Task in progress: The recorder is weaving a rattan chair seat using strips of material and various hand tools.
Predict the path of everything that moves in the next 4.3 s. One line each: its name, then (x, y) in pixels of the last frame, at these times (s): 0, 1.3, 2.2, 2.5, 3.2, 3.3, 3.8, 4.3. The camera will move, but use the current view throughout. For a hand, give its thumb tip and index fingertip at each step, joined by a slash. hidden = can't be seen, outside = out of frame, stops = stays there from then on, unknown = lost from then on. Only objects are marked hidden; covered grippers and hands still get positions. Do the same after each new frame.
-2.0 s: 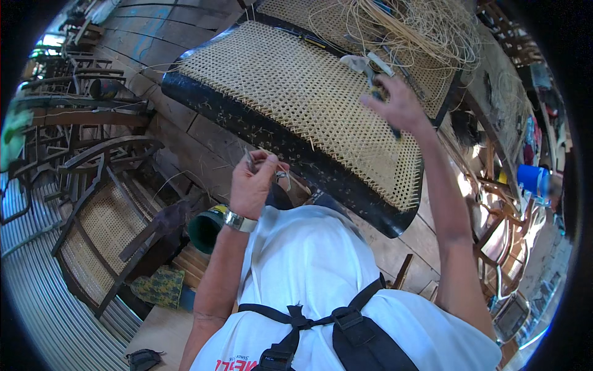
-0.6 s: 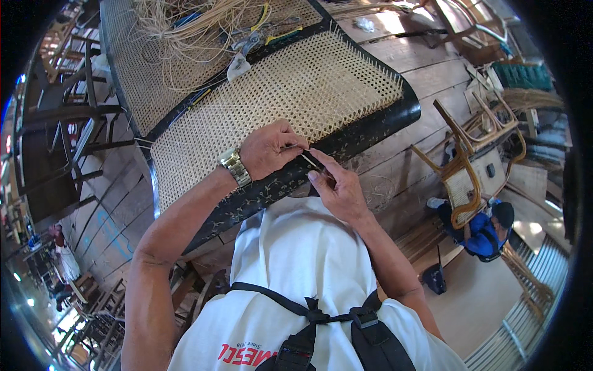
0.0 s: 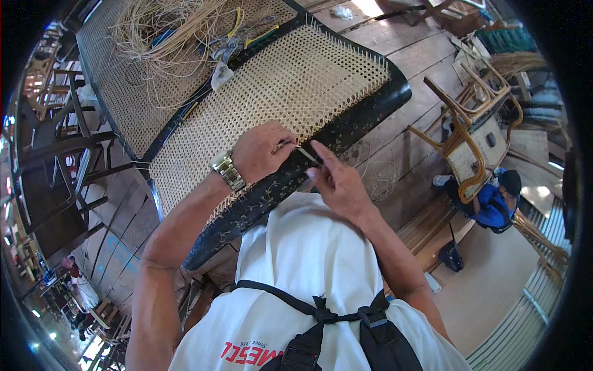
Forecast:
black and yellow screwdriver: (189, 110) (189, 110) (189, 110) (189, 110) (178, 128) (184, 115) (471, 76) (348, 143)
silver metal weaving tool: (281, 144) (282, 122) hidden hidden hidden hidden hidden (272, 118)
thin rattan strip: (306, 154) (385, 159) (379, 153) hidden hidden hidden hidden (345, 126)
left hand: (290, 147)/(290, 142) (293, 147)/(284, 147) (305, 147)/(296, 146) (317, 136)/(313, 131) (320, 147)/(317, 141) (317, 148)/(314, 144) (298, 148)/(291, 146) (293, 141)/(287, 138)
right hand: (311, 175)/(315, 146) (381, 166)/(387, 155) (374, 162)/(378, 152) (266, 118)/(270, 112) (194, 120)/(193, 110) (196, 109)/(199, 100) (468, 84)/(464, 82) (357, 146)/(353, 139)

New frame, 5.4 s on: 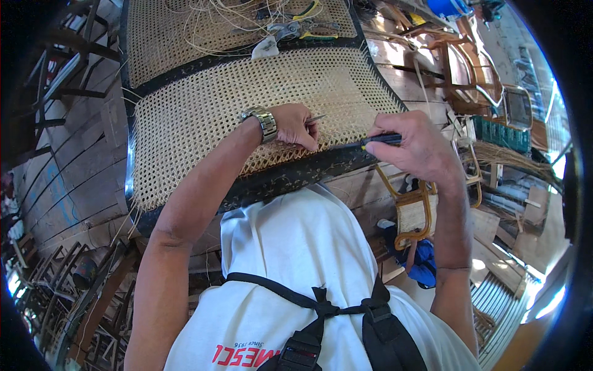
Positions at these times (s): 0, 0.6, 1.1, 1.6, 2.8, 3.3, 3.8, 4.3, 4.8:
black and yellow screwdriver: (369, 142) (362, 141) (353, 154) (343, 156) (252, 53) stops
silver metal weaving tool: (314, 119) (318, 121) (290, 120) hidden (258, 145) (234, 93) (167, 107) (120, 141) (165, 269)
thin rattan strip: hidden hidden hidden hidden hidden (294, 108) (276, 133) (257, 173) (204, 235)
left hand: (315, 149)/(310, 144) (309, 151)/(306, 145) (297, 150)/(289, 144) (300, 155)/(292, 147) (282, 138)/(271, 133) (269, 89)/(272, 94) (189, 87)/(186, 90) (142, 124)/(145, 125) (169, 247)/(172, 246)
right hand: (376, 146)/(380, 138) (357, 148)/(358, 142) (364, 158)/(368, 148) (349, 161)/(354, 154) (282, 72)/(284, 72) (324, 129)/(324, 127) (351, 178)/(351, 181) (342, 150)/(341, 147) (259, 40)/(256, 37)

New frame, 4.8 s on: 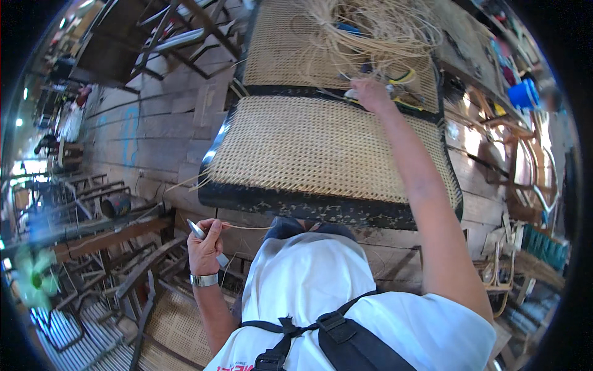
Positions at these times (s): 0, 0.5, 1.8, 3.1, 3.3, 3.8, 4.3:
silver metal weaving tool: (202, 236) (207, 206) hidden (159, 179) (247, 167) hidden hidden
small white rag: (353, 94) (375, 85) (481, 242) (369, 97) (353, 90) stops
thin rattan strip: (250, 227) (257, 214) (156, 182) (245, 173) (270, 172) (279, 155) (274, 161)
left hand: (216, 220)/(218, 221) (232, 199)/(232, 202) (143, 210)/(145, 212) (180, 181)/(181, 179) (262, 167)/(261, 166) (238, 111)/(234, 112) (230, 115)/(225, 116)
right hand: (356, 92)/(354, 89) (375, 90)/(376, 81) (481, 238)/(473, 222) (368, 93)/(375, 94) (281, 165)/(283, 158) (327, 197)/(325, 202) (325, 212)/(325, 218)

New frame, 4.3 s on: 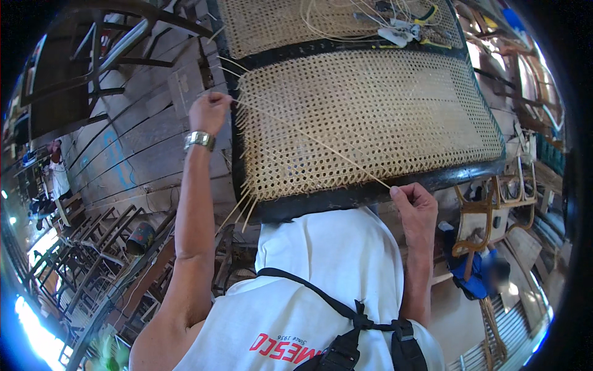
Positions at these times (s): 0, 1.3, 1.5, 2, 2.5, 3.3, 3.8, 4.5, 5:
silver metal weaving tool: hidden hidden (228, 118) (321, 187) (323, 156) (327, 162) hidden hidden hidden
thin rattan strip: (313, 140) (308, 128) (356, 171) (348, 210) (354, 181) (346, 173) (340, 174) (335, 178) (345, 179)
left hand: (227, 98)/(220, 101) (221, 89)/(214, 90) (259, 127)/(257, 125) (328, 196)/(323, 196) (312, 164)/(307, 158) (329, 162)/(322, 155) (322, 165)/(309, 161) (326, 172)/(310, 163) (312, 165)/(293, 158)
right hand: (394, 188)/(393, 194) (385, 177)/(388, 182) (430, 220)/(434, 217) (363, 215)/(362, 212) (360, 181)/(363, 180) (358, 174)/(362, 176) (352, 174)/(357, 173) (349, 174)/(351, 172) (364, 190)/(366, 187)

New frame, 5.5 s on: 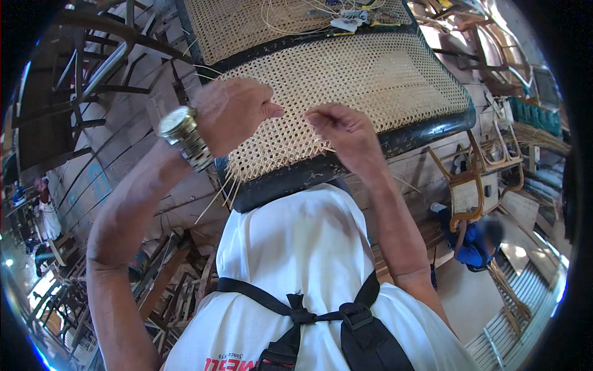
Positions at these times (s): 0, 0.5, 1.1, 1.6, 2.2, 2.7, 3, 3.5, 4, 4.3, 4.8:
silver metal weaving tool: hidden (298, 145) (307, 145) (301, 145) (293, 144) (300, 140) (297, 137) (292, 131) (286, 126) (223, 105) (192, 60)
thin rattan strip: (298, 118) (317, 140) (316, 139) (268, 118) (307, 137) (308, 135) (315, 136) (284, 132) (348, 162) (277, 131) (242, 90)
left hand: (272, 113)/(255, 110) (293, 143)/(285, 149) (306, 143)/(289, 152) (238, 106)/(214, 108) (290, 142)/(278, 141) (299, 137)/(283, 149) (307, 132)/(281, 150) (236, 109)/(222, 103) (292, 137)/(272, 138) (239, 112)/(220, 115) (203, 76)/(185, 82)
right hand: (308, 124)/(306, 123) (329, 138)/(334, 136) (322, 140)/(325, 139) (305, 129)/(305, 127) (316, 131)/(324, 130) (312, 134)/(319, 135) (308, 140)/(311, 138) (354, 161)/(362, 159) (382, 180)/(383, 184) (330, 153)/(337, 159) (279, 98)/(273, 106)

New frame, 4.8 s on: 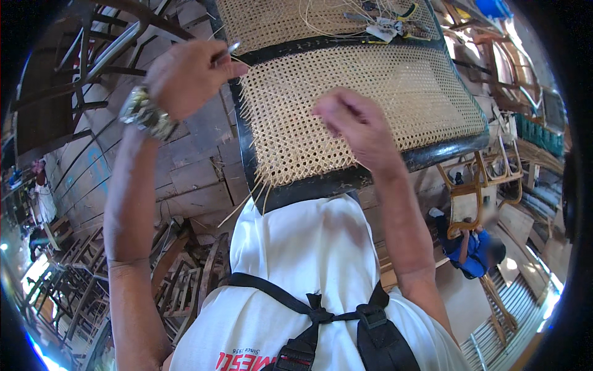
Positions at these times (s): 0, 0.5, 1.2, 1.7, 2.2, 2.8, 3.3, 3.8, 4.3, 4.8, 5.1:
silver metal weaving tool: (230, 50) (311, 142) hidden hidden (307, 139) (315, 144) (297, 131) (278, 119) hidden hidden hidden
thin rattan strip: (287, 93) (335, 142) (339, 145) (329, 142) (320, 140) (320, 141) (290, 131) (298, 129) (320, 138) stops
left hand: (242, 71)/(217, 74) (305, 140)/(299, 140) (315, 146)/(303, 148) (319, 142)/(298, 142) (304, 137)/(293, 134) (307, 142)/(300, 140) (265, 106)/(239, 103) (278, 118)/(268, 119) (295, 135)/(290, 130) (296, 135)/(291, 130) (303, 137)/(293, 137)
right hand: (327, 109)/(318, 115) (357, 140)/(357, 137) (360, 138)/(362, 137) (340, 129)/(344, 124) (330, 134)/(337, 132) (325, 141)/(331, 138) (332, 147)/(336, 139) (309, 128)/(310, 127) (330, 132)/(337, 133) (334, 133)/(338, 132) (329, 134)/(333, 133)

